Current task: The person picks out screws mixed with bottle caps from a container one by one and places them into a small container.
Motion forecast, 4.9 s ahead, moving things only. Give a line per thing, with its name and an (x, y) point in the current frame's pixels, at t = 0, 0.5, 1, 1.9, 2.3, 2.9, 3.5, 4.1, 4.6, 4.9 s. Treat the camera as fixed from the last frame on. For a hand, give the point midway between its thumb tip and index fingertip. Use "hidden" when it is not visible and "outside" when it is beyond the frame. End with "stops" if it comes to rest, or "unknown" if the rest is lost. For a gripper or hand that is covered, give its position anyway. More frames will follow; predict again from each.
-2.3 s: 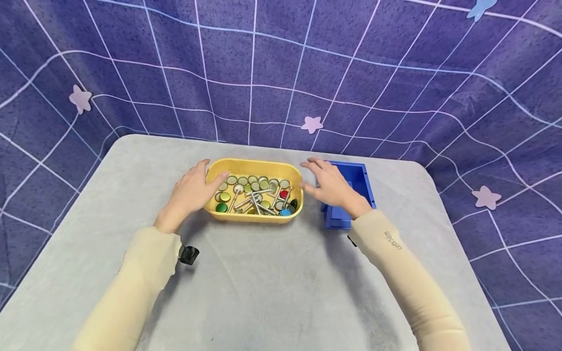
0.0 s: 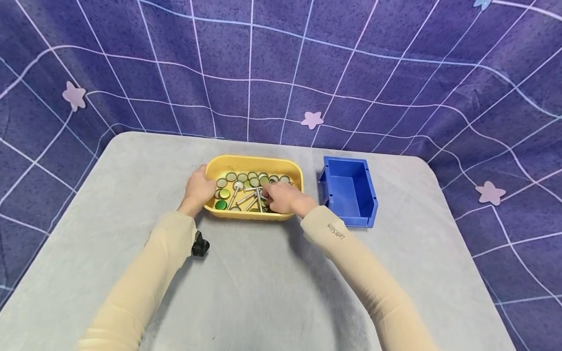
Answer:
silver screw: hidden (267, 186) (273, 176) (300, 155) (316, 153) (339, 156) (337, 196) stops
right hand: (263, 200) (266, 190) (268, 181) (296, 161) (312, 159) (335, 163) (344, 171) (328, 166) (298, 168) (283, 178)

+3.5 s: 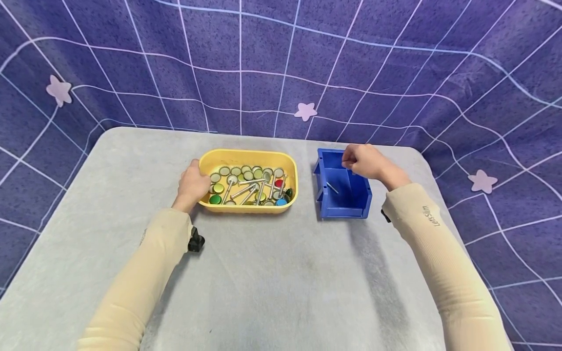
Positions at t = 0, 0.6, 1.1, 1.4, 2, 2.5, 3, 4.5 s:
silver screw: (271, 188) (271, 188) (271, 188) (271, 188) hidden hidden (267, 190) (262, 181)
right hand: (338, 163) (322, 159) (291, 161) (276, 172) (267, 187) (268, 189) (267, 188) (260, 186)

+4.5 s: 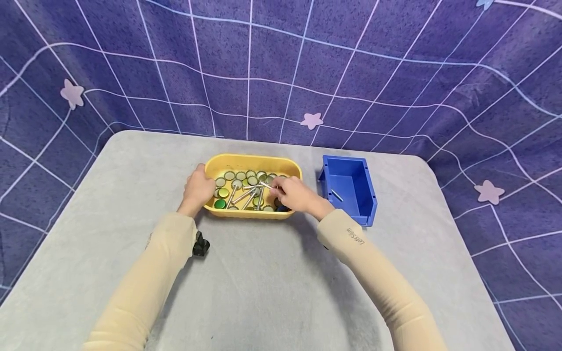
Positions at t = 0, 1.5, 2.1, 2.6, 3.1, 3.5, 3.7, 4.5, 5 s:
silver screw: (268, 186) (314, 158) (336, 162) (344, 188) stops
right hand: (266, 191) (307, 166) (331, 171) (343, 176) (336, 174) (323, 169) (314, 166) (274, 181) (272, 192)

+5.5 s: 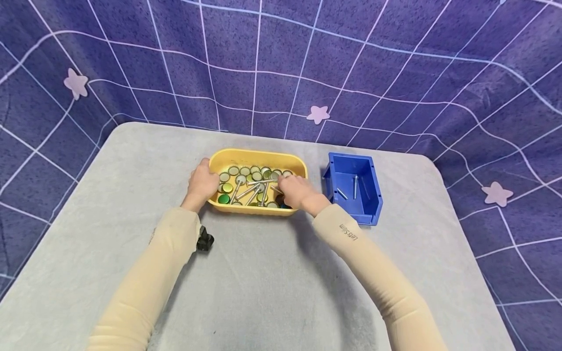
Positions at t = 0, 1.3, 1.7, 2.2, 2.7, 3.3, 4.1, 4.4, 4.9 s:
silver screw: (278, 190) (273, 179) (271, 182) (271, 180) (270, 176) (274, 172) (292, 157) (304, 152) (325, 150)
right hand: (278, 193) (273, 186) (269, 190) (269, 186) (270, 183) (272, 179) (291, 165) (303, 160) (323, 157)

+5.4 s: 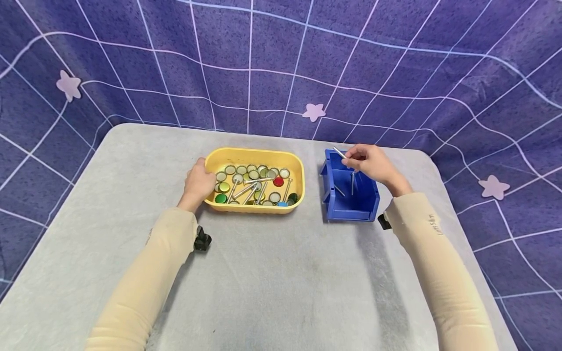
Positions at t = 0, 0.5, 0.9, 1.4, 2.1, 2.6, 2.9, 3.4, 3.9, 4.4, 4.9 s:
silver screw: (340, 153) (347, 162) (343, 184) stops
silver screw: (287, 190) (287, 190) (287, 190) (287, 190) (287, 190) (287, 190) (287, 190) (287, 190) (275, 189) (272, 184) (271, 182)
right hand: (339, 161) (345, 168) (342, 165) (318, 162) (287, 172) (282, 184) (283, 185) (281, 185) (278, 189) (274, 189) (270, 186)

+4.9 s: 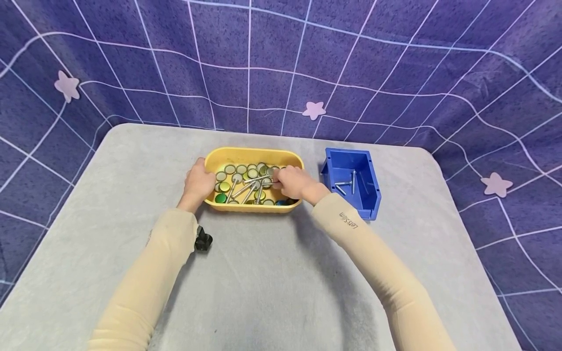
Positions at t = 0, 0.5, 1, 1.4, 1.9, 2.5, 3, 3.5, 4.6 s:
silver screw: (270, 181) (265, 178) (267, 175) (271, 168) (283, 161) (311, 149) (336, 149) (340, 169) hidden
right hand: (271, 186) (264, 183) (267, 181) (270, 175) (281, 167) (307, 155) (332, 156) (340, 161) (287, 158)

